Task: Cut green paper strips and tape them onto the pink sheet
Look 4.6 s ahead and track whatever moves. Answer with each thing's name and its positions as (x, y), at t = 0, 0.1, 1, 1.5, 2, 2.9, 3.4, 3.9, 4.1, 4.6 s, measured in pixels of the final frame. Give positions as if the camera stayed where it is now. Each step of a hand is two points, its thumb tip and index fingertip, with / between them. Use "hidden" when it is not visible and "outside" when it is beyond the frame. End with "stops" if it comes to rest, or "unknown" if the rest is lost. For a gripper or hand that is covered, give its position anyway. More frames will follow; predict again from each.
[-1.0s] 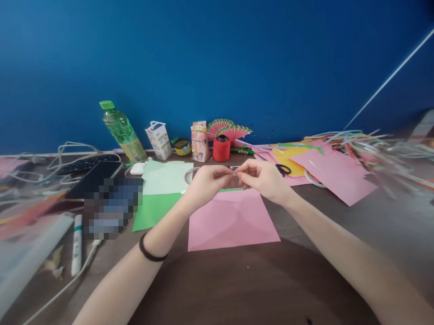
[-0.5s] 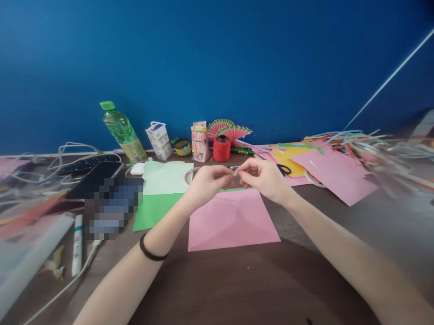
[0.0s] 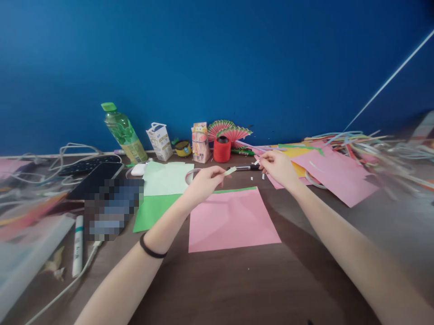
light green paper strip: (229, 172) (227, 172) (233, 182) (232, 183) (225, 179) (228, 184) (218, 201) (215, 203) (215, 203) (218, 192)
left hand: (224, 178)/(230, 181) (222, 178)/(229, 181) (236, 186)/(232, 192) (229, 187)/(230, 193) (209, 187)/(210, 195) (227, 190)/(233, 198) (230, 185)/(233, 197) (228, 186)/(232, 198) stops
right hand: (260, 160)/(259, 164) (260, 161)/(261, 167) (236, 185)/(236, 186) (239, 183)/(239, 184) (246, 177)/(246, 178) (236, 183)/(229, 187) (238, 182)/(232, 187) (238, 183)/(233, 189) (240, 182)/(234, 189) (253, 166)/(248, 169)

